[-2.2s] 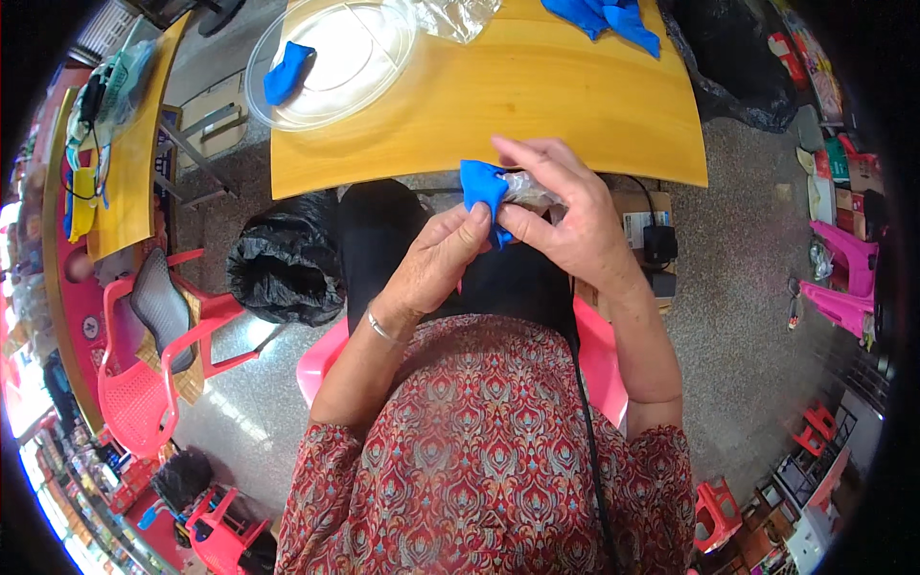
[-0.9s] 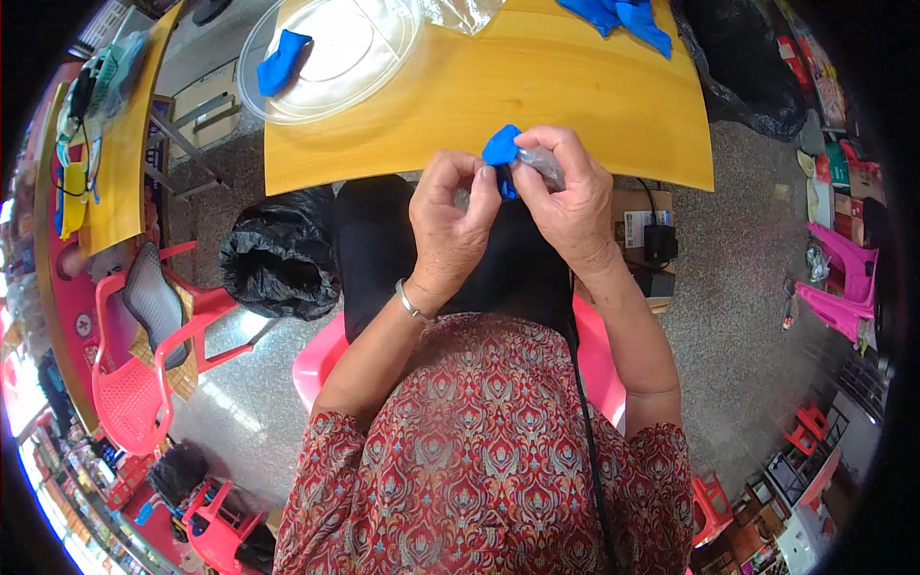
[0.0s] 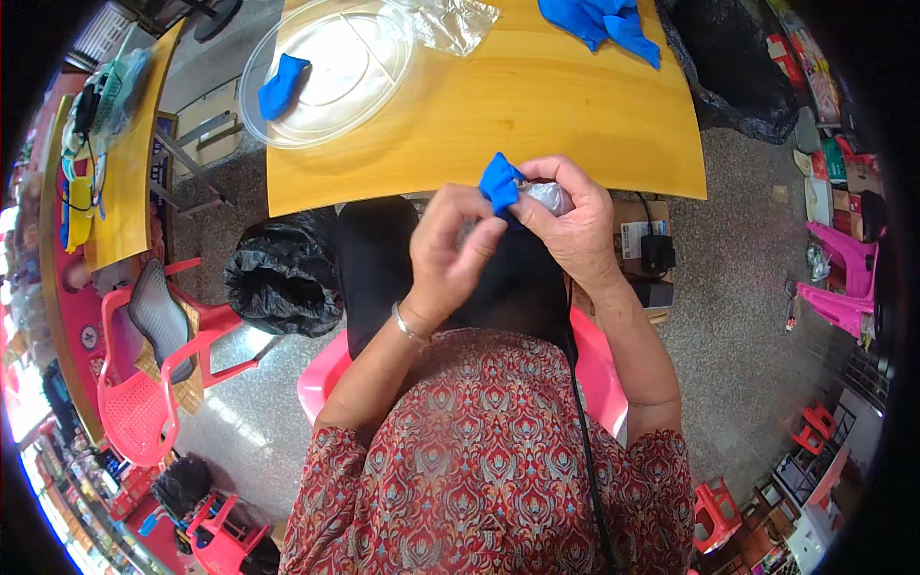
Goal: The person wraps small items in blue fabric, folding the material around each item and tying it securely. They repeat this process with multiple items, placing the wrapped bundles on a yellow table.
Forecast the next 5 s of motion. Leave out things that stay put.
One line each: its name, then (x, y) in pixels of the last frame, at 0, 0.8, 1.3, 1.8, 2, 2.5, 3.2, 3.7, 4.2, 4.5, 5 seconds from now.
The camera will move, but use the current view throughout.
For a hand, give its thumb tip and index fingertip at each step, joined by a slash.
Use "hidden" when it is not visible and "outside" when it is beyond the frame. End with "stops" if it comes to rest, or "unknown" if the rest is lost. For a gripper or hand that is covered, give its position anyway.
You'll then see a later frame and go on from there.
blue fabric pouch: (499, 184) (486, 198) (465, 221) (469, 161) (459, 158) (470, 133) (453, 127) (445, 130) (449, 135) (437, 140) (438, 127)
small clear plastic bag of filling: (545, 197) (538, 194) (500, 241) (504, 159) (489, 154) (490, 166) (485, 150) (487, 140) (492, 130) (470, 124) (478, 118)
left hand: (488, 215)/(483, 209) (477, 201)/(489, 188) (448, 210)/(477, 200) (476, 189)/(467, 165) (461, 181)/(452, 160) (455, 172)/(453, 146) (440, 164)/(439, 152) (430, 175)/(434, 159) (424, 157)/(426, 149) (423, 150)/(417, 139) (432, 150)/(399, 106)
right hand: (507, 199)/(516, 171) (498, 197)/(522, 164) (493, 258)/(491, 215) (485, 169)/(493, 131) (477, 166)/(469, 124) (494, 172)/(476, 149) (474, 152)/(485, 139) (470, 142)/(477, 128) (478, 133)/(489, 122) (465, 125)/(459, 100) (460, 129)/(456, 106)

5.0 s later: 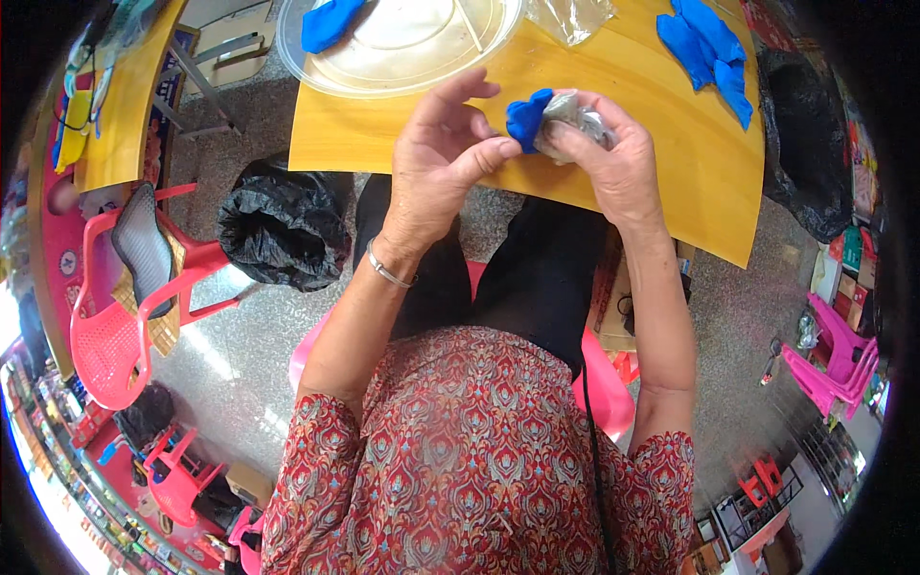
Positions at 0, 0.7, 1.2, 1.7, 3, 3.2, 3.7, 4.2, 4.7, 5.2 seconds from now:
blue fabric pouch: (526, 119) (506, 160) (501, 170) (512, 164) (540, 136) (533, 139) (534, 143) (554, 147) (506, 169) (495, 182)
small clear plastic bag of filling: (572, 124) (562, 168) (556, 203) (542, 203) (560, 186) (541, 191) (561, 192) (578, 186) (553, 211) (527, 238)
left hand: (516, 146)/(488, 79) (492, 151)/(514, 140) (461, 155)/(503, 149) (483, 158)/(520, 145) (521, 181)/(516, 175) (509, 176)/(502, 176) (517, 185)/(509, 178) (536, 166)/(530, 123) (509, 183)/(523, 155) (473, 179)/(515, 158)
right hand: (550, 130)/(548, 99) (551, 179)/(554, 131) (554, 212)/(558, 185) (548, 215)/(543, 190) (559, 186)/(553, 162) (546, 195)/(538, 174) (542, 178)/(550, 158) (554, 176)/(564, 151) (534, 231)/(547, 193) (523, 260)/(521, 222)

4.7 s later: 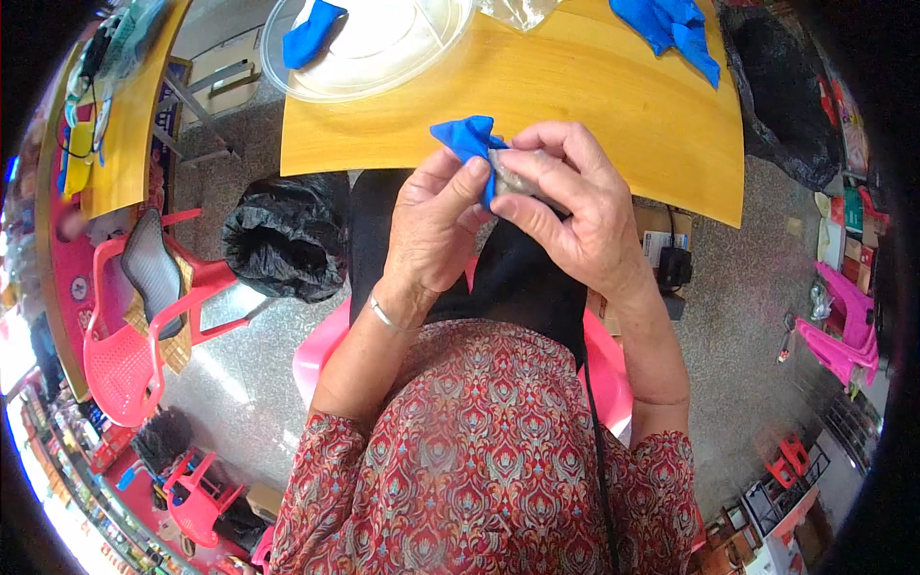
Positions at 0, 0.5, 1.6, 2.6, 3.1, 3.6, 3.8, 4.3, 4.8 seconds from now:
blue fabric pouch: (471, 145) (461, 157) (476, 148) (471, 152) (450, 161) (457, 163) (455, 161) (455, 155) (472, 160)
small clear plastic bag of filling: (519, 177) (497, 205) (496, 197) (486, 207) (489, 211) (476, 222) (474, 221) (475, 209) (519, 188)
left hand: (476, 157)/(489, 133) (440, 156)/(480, 135) (480, 177)/(493, 132) (471, 181)/(487, 146) (457, 185)/(481, 156) (456, 186)/(473, 147) (447, 188)/(470, 146) (438, 189)/(462, 144) (452, 187)/(470, 150)
right hand: (505, 198)/(511, 160) (498, 228)/(487, 189) (493, 232)/(494, 179) (484, 248)/(483, 173) (521, 229)/(520, 167) (480, 256)/(487, 205) (477, 255)/(475, 197) (480, 238)/(479, 186) (496, 221)/(499, 166)

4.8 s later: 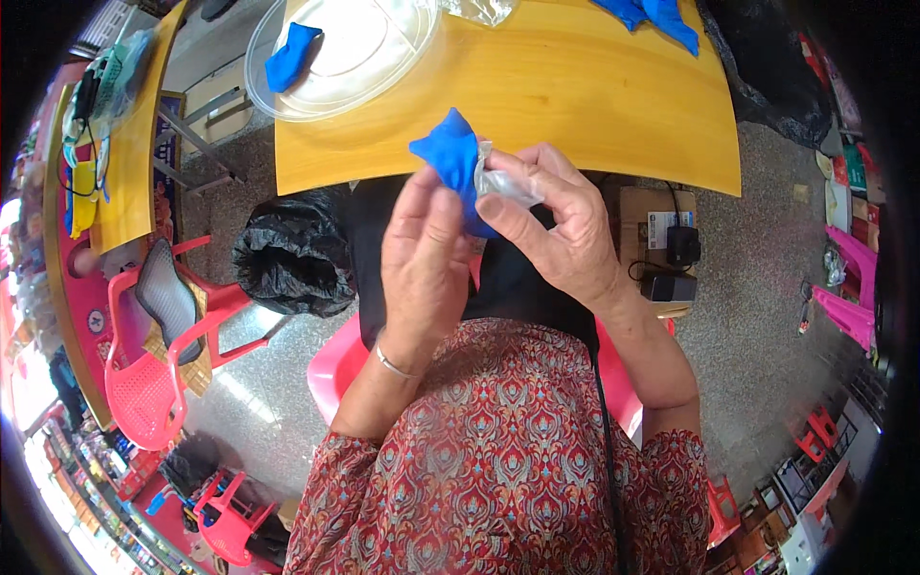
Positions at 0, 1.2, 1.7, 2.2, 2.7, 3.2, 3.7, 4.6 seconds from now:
blue fabric pouch: (453, 158) (468, 166) (499, 153) (474, 151) (464, 141) (470, 141) (463, 148) (428, 137)
small clear plastic bag of filling: (502, 180) (519, 181) (526, 180) (494, 183) (508, 145) (502, 138) (496, 152) (471, 155)
left hand: (435, 186)/(451, 148) (462, 185)/(471, 138) (508, 210)/(478, 162) (463, 175)/(458, 155) (462, 159)/(449, 129) (457, 141)/(456, 131) (445, 140)/(446, 133) (382, 136)/(427, 98)
right hand: (483, 214)/(480, 160) (492, 190)/(489, 144) (505, 153)/(503, 142) (497, 224)/(500, 115) (503, 160)/(491, 115) (500, 154)/(493, 116) (501, 163)/(493, 142) (476, 182)/(465, 148)

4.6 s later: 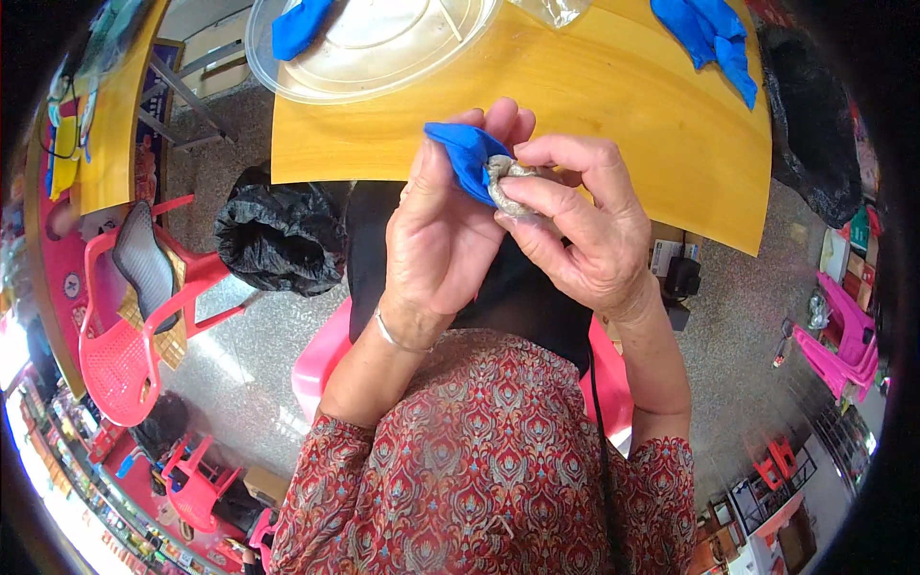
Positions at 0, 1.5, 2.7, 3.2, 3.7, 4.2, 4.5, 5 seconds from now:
blue fabric pouch: (469, 157) (506, 174) (494, 206) (489, 198) (492, 197) (493, 184) (497, 180) (504, 185)
small clear plastic bag of filling: (515, 188) (535, 207) (545, 292) (529, 284) (502, 289) (501, 261) (513, 237) (509, 227)
left hand: (412, 146)/(473, 106) (500, 191)/(519, 131) (511, 244)/(528, 160) (509, 225)/(508, 158) (500, 204)/(487, 178) (491, 189)/(502, 196) (501, 198)/(516, 207) (517, 220)/(521, 210)
right hand: (512, 217)/(514, 183) (537, 209)/(524, 179) (562, 258)/(549, 211) (526, 222)/(537, 211) (521, 247)/(531, 245) (505, 249)/(525, 219) (524, 209)/(539, 197) (538, 215)/(539, 205)

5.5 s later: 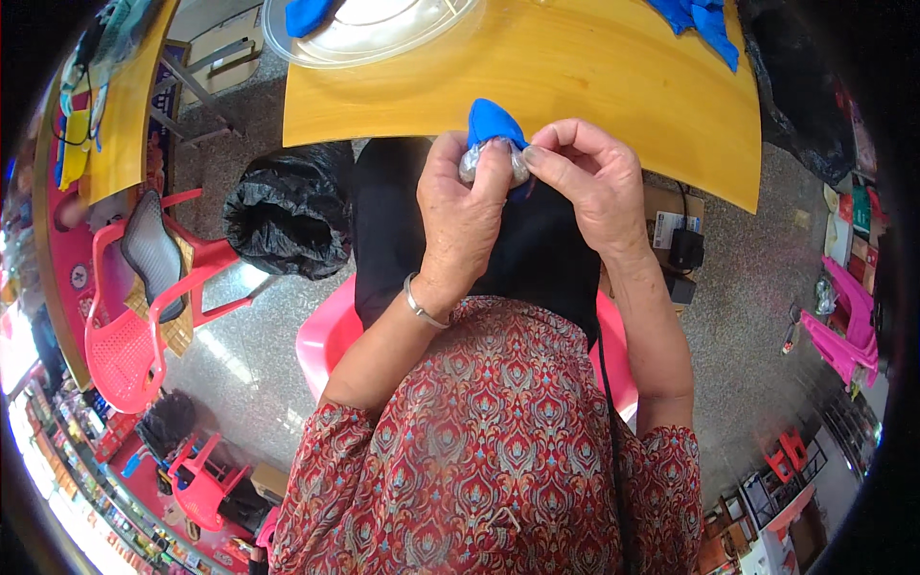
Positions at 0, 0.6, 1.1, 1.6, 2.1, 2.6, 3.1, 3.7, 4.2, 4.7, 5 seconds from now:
blue fabric pouch: (494, 125) (508, 143) (520, 162) (505, 170) (465, 142) (497, 206) (463, 220) (498, 112) (464, 111) (461, 115) (448, 111)
small clear plastic bag of filling: (493, 164) (483, 161) (485, 162) (470, 175) (458, 166) (475, 174) (497, 187) (529, 100) (496, 115) (488, 105) (472, 100)
left hand: (499, 140)/(496, 150) (485, 129)/(479, 115) (494, 171)/(493, 116) (504, 187)/(484, 137) (493, 162)/(441, 130) (452, 198)/(475, 122) (457, 134)/(483, 132) (485, 112)/(481, 92) (457, 113)/(452, 87) (447, 112)/(444, 105) (432, 108)/(428, 98)
right hand: (530, 154)/(529, 149) (518, 165)/(521, 153) (532, 158)/(531, 146) (527, 198)/(528, 176) (497, 207)/(501, 145) (499, 172)/(493, 142) (512, 207)/(474, 144) (523, 118)/(518, 85) (498, 142)/(496, 108) (493, 126)/(486, 104) (475, 119)/(469, 100)

